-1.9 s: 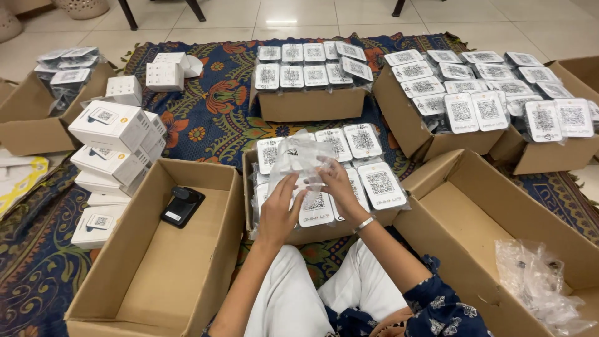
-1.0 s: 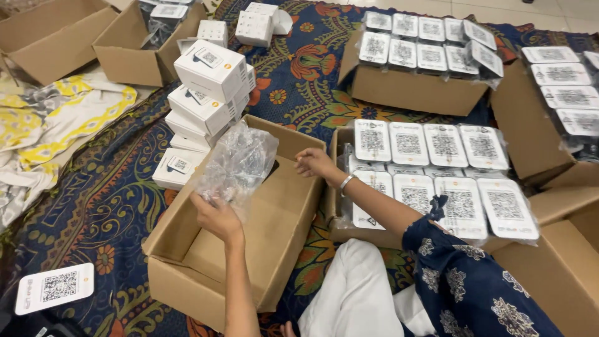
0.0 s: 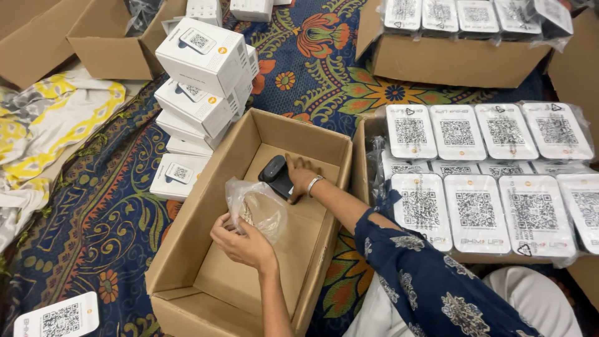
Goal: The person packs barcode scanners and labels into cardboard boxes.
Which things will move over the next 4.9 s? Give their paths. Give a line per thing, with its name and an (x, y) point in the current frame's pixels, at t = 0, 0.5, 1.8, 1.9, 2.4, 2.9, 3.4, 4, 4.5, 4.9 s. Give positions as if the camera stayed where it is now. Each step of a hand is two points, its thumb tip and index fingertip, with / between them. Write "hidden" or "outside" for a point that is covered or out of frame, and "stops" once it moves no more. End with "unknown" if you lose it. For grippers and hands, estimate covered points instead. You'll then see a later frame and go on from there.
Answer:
black QR code stand device with white face: (278, 176) (284, 175) outside outside outside outside outside (587, 256) (589, 264) (568, 254)
clear plastic bag: (256, 210) (292, 219) outside outside outside outside outside outside outside (596, 262)
left hand: (239, 220)/(229, 218) (280, 216)/(269, 214) outside/(592, 179) outside outside outside outside (534, 149)/(560, 147) (565, 169)/(580, 160) (529, 210)/(505, 188)
right hand: (287, 201)/(284, 152) (279, 185)/(290, 175) outside outside outside outside outside (574, 160)/(542, 164) (565, 176)/(551, 177) (561, 192)/(534, 181)

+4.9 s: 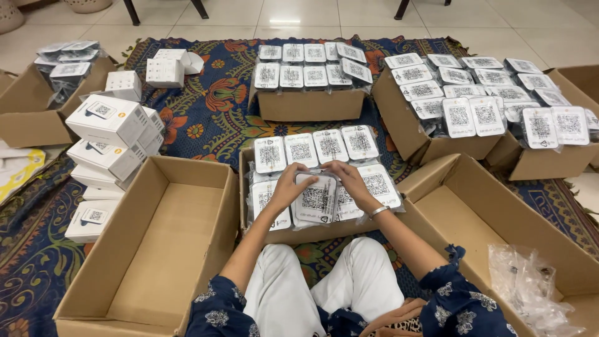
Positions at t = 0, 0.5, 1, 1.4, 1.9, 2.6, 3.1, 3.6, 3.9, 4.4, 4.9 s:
black QR code stand device with white face: (314, 198) (304, 156) (262, 134) (264, 137) (260, 149) (251, 156) stops
clear plastic bag: (314, 196) (304, 156) (262, 134) (262, 138) (258, 149) (249, 156) stops
clear plastic bag: hidden hidden hidden hidden hidden (507, 276) (485, 250) (457, 207) (446, 217) (443, 207) (429, 175)
left hand: (318, 182)/(309, 172) (284, 149)/(276, 147) (255, 151)/(243, 143) (259, 159)/(248, 149) (273, 157)/(265, 151) (478, 244)/(479, 233) (471, 243)/(471, 230) (434, 203)/(429, 186) (423, 206)/(422, 192) (417, 201)/(410, 187) (396, 182)/(374, 171)
right hand: (330, 167)/(323, 164) (319, 142)/(320, 152) (279, 140)/(278, 141) (275, 147)/(281, 129) (291, 159)/(288, 145) (510, 275)/(509, 267) (494, 255)/(496, 250) (456, 212)/(470, 190) (441, 195)/(441, 182) (446, 186)/(447, 186) (494, 165)/(481, 170)

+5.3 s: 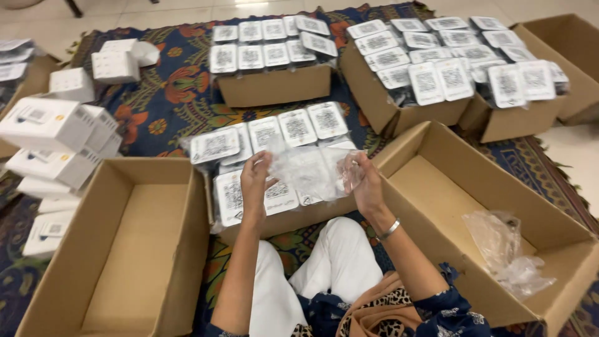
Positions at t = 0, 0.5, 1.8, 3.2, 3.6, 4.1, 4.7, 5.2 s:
clear plastic bag: (309, 171) (199, 199) outside (289, 191) (273, 182) (273, 182) (272, 179) (317, 165)
black QR code stand device with white face: hidden hidden outside (218, 171) (301, 170) (365, 171) (375, 160) (370, 160)
left hand: (268, 157)/(265, 153) (155, 218)/(148, 206) outside (271, 184)/(207, 179) (314, 197)/(306, 186) (331, 196)/(324, 176) (305, 184)/(306, 167) (324, 136)/(316, 137)
right hand: (362, 154)/(348, 165) (239, 199)/(232, 193) outside (297, 178)/(288, 177) (338, 191)/(340, 177) (360, 192)/(371, 175) (400, 184)/(387, 181) (401, 177)/(380, 172)

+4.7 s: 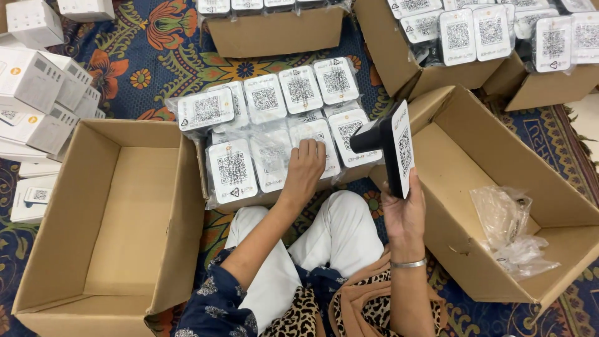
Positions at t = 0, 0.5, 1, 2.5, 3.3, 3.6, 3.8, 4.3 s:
clear plastic bag: (276, 154) (328, 149) (319, 159) (331, 149) (304, 148) (304, 147) (303, 151) (307, 158)
black QR code stand device with white face: (393, 147) (390, 152) (374, 152) (314, 146) (301, 168) (301, 169) (301, 168) (306, 162)
left hand: (311, 161)/(314, 144) (339, 115)/(328, 115) (335, 107)/(332, 119) (377, 173)/(387, 165) (282, 96)/(287, 93) (285, 94)/(291, 92) (297, 95)/(301, 92) (313, 119)/(308, 125)
right hand: (415, 173)/(401, 167) (419, 169)/(396, 159) (405, 164)/(395, 147) (346, 158)/(342, 156) (313, 117)/(328, 130) (328, 121)/(337, 114) (328, 108)/(329, 108) (326, 126)/(323, 120)

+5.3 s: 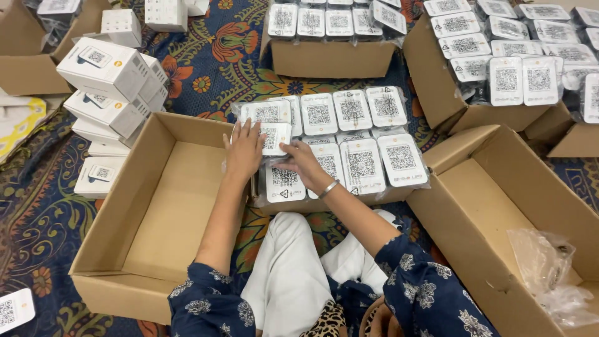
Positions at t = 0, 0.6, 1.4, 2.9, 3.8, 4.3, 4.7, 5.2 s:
clear plastic bag with printed text: (540, 257) (540, 257) (540, 257) (464, 156) (392, 174) (410, 199) (405, 231) (409, 223)
left hand: (262, 135)/(257, 123) (274, 144)/(266, 129) (294, 135)/(285, 124) (414, 187)/(408, 175) (329, 157)/(329, 152) (344, 158)/(345, 151) (381, 172)/(384, 167) (363, 170)/(362, 172)
right hand: (281, 143)/(280, 146) (284, 151)/(287, 134) (311, 155)/(312, 138) (473, 196)/(485, 192) (448, 161)/(458, 165) (465, 193)/(410, 176) (379, 201)/(351, 187) (373, 185)/(355, 173)

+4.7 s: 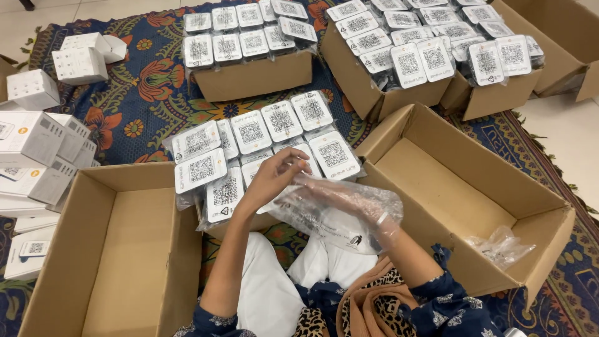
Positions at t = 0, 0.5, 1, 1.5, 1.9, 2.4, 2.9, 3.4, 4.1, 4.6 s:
clear plastic bag with printed text: (337, 213) (340, 204) (277, 207) (149, 235) (101, 274) outside (61, 273) (101, 255) (105, 266) (132, 278)
black QR code stand device with white face: hidden hidden hidden hidden outside outside outside outside (99, 222) (131, 214)
left hand: (304, 165)/(307, 160) (288, 168)/(291, 170) (207, 165)/(225, 160) (72, 231)/(78, 225) outside outside outside outside (131, 223)/(136, 209) (188, 239)/(169, 232)
right hand: (312, 192)/(289, 187) (303, 179)/(291, 173) (245, 221)/(234, 171) (196, 191)/(170, 191) (131, 243)/(135, 225) (71, 322)/(62, 317) (104, 259)/(102, 253) (162, 226)/(163, 215) (168, 189)/(158, 199) (185, 199)/(184, 201)

